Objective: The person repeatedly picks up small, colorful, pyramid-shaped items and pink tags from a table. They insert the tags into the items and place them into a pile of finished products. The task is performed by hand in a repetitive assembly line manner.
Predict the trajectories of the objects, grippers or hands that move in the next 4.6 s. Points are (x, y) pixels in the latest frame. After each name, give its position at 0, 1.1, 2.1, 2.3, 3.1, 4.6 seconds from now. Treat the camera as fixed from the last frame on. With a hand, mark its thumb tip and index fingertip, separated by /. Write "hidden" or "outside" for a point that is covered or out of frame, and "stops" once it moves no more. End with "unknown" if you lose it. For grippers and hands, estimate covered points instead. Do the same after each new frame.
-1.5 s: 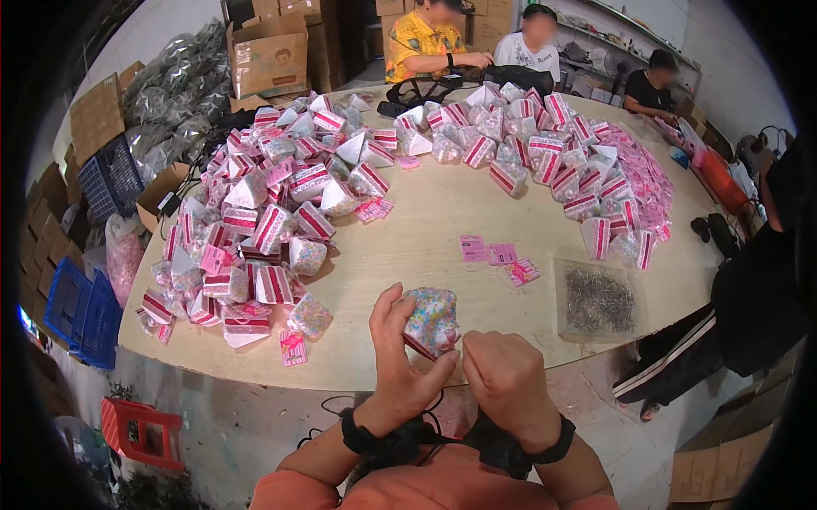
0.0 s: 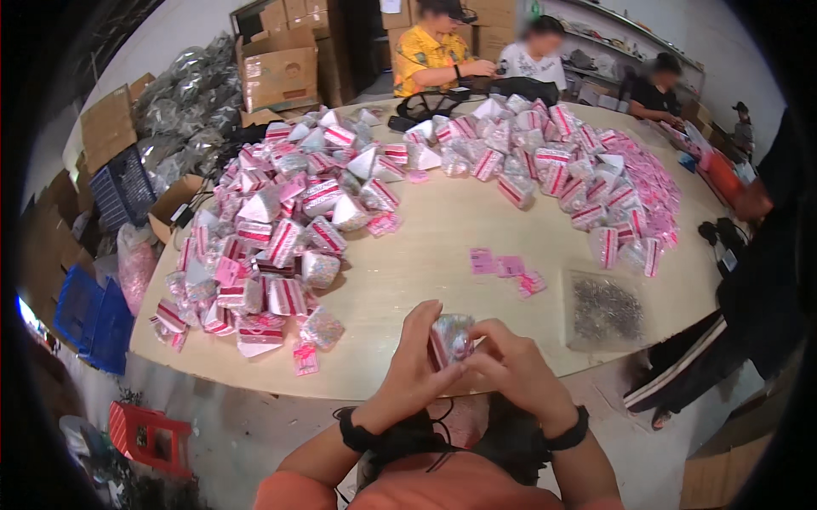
wrapped cake-slice toy with sprinkles: (451, 340) (296, 262) stops
pink printed tag: (530, 283) (530, 283) (530, 283) (530, 283) (530, 284) (532, 299)
small metal pin: hidden hidden (623, 293) (622, 292) (625, 288) (542, 310)
left hand: (456, 361)/(435, 304) (335, 330)/(334, 304) (459, 322)/(467, 298) (499, 302)/(505, 291) (517, 260)/(514, 263) (526, 300)/(526, 306)
right hand: (475, 356)/(478, 342) (605, 310)/(605, 308) (625, 290)/(625, 292) (622, 294)/(622, 295) (621, 288)/(624, 291) (550, 316)/(556, 315)

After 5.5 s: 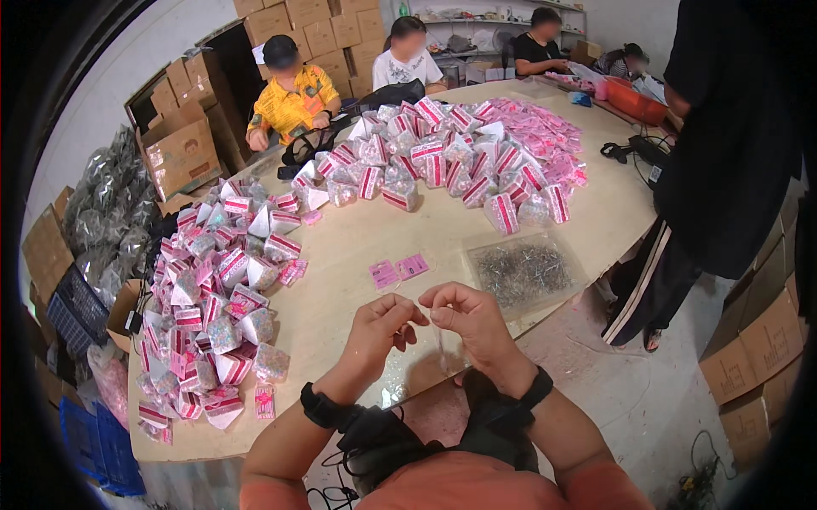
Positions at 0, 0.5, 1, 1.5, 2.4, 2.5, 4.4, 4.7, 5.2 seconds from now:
wrapped cake-slice toy with sprinkles: hidden hidden hidden hidden hidden hidden (397, 229) (398, 249) (389, 254)
pink printed tag: (440, 344) (436, 354) (465, 374) (460, 375) (466, 373) (467, 374) (470, 380) (467, 376) (467, 368)
pink printed tag: (383, 274) (383, 274) (383, 274) (383, 274) (383, 274) (383, 274) (383, 274) (383, 274) (377, 291)
small metal pin: (424, 309) (420, 318) (422, 338) (417, 337) hidden hidden hidden hidden hidden
left hand: (412, 305)/(416, 315) (414, 317)/(411, 322) (415, 348)/(439, 308) (414, 340)/(409, 341) (371, 267)/(371, 267) (362, 258)/(362, 256) (405, 238)/(397, 213) (407, 258)/(393, 232) (384, 307)/(382, 290)
right hand: (432, 314)/(436, 311) (438, 304)/(431, 308) (426, 336)/(427, 348) (425, 335)/(424, 345) (435, 329)/(433, 329) (437, 329)/(435, 330) (444, 354)/(438, 351) (445, 342)/(439, 340) (450, 335)/(445, 332)

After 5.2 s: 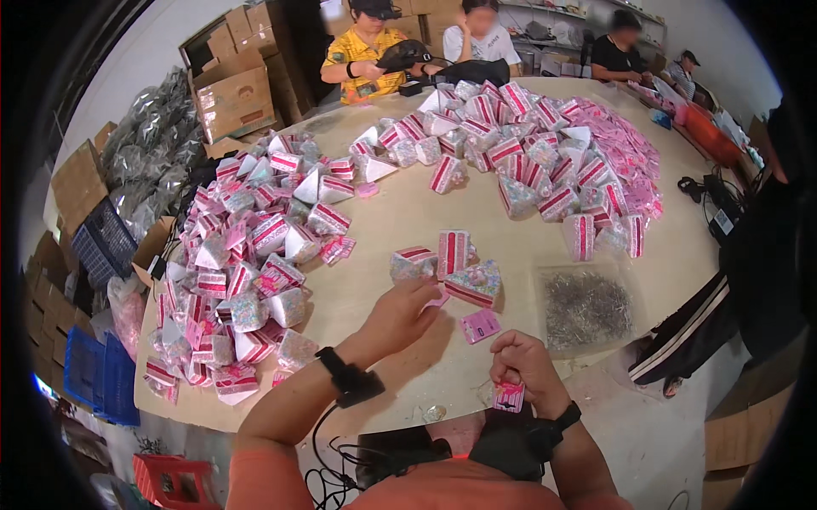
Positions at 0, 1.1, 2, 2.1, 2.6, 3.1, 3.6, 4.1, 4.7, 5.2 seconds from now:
wrapped cake-slice toy with sprinkles: (475, 283) (453, 283) (400, 366) (398, 365) (385, 354) (375, 352) (374, 351) (374, 350) (377, 352) (381, 354)
pink printed tag: (508, 397) (531, 375) (509, 398) (490, 421) hidden hidden hidden hidden hidden hidden
left hand: (438, 312)/(440, 292) (409, 278)/(421, 263) (347, 365)/(376, 350) (349, 368)/(375, 351) (359, 379)/(357, 347) (358, 381)/(347, 352) (364, 386)/(344, 353) (371, 386)/(341, 351) (384, 387)/(343, 354) (381, 383)/(350, 352)
right hand: (501, 358)/(496, 353) (526, 331)/(520, 325) (499, 344)/(491, 343) (481, 371)/(470, 368) (415, 401)/(406, 388) (400, 395)/(395, 385) (405, 400)/(398, 390) (411, 396)/(406, 387) (418, 396)/(414, 389) (420, 396)/(419, 399)

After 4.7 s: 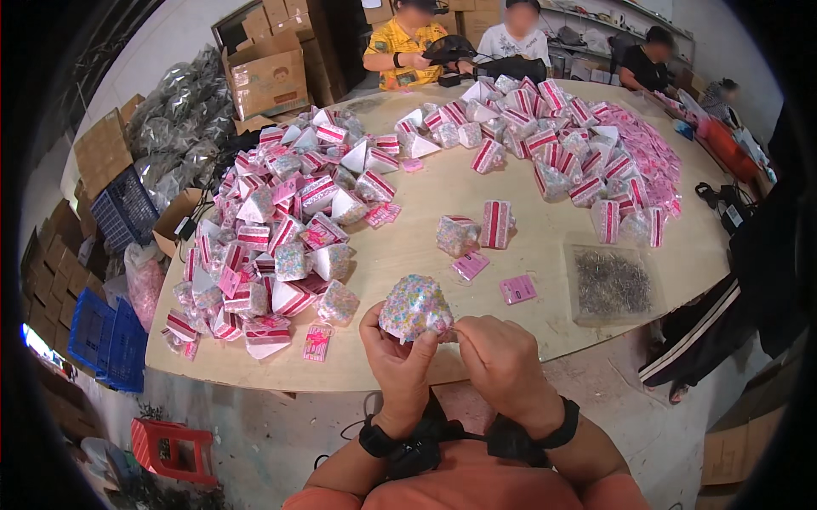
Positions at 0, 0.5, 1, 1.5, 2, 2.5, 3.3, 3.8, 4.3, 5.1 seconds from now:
wrapped cake-slice toy with sprinkles: (416, 309) (420, 312) (424, 312) (433, 321) (426, 320) (426, 327) (443, 322) (434, 311) (444, 309) (444, 309)
left hand: (432, 331)/(390, 302) (429, 329)/(396, 302) (440, 333)/(401, 305) (434, 332)/(410, 304) (440, 338)/(397, 302) (439, 344)/(397, 312) (440, 337)/(407, 301) (444, 334)/(400, 302) (438, 331)/(422, 302) (442, 332)/(414, 299)

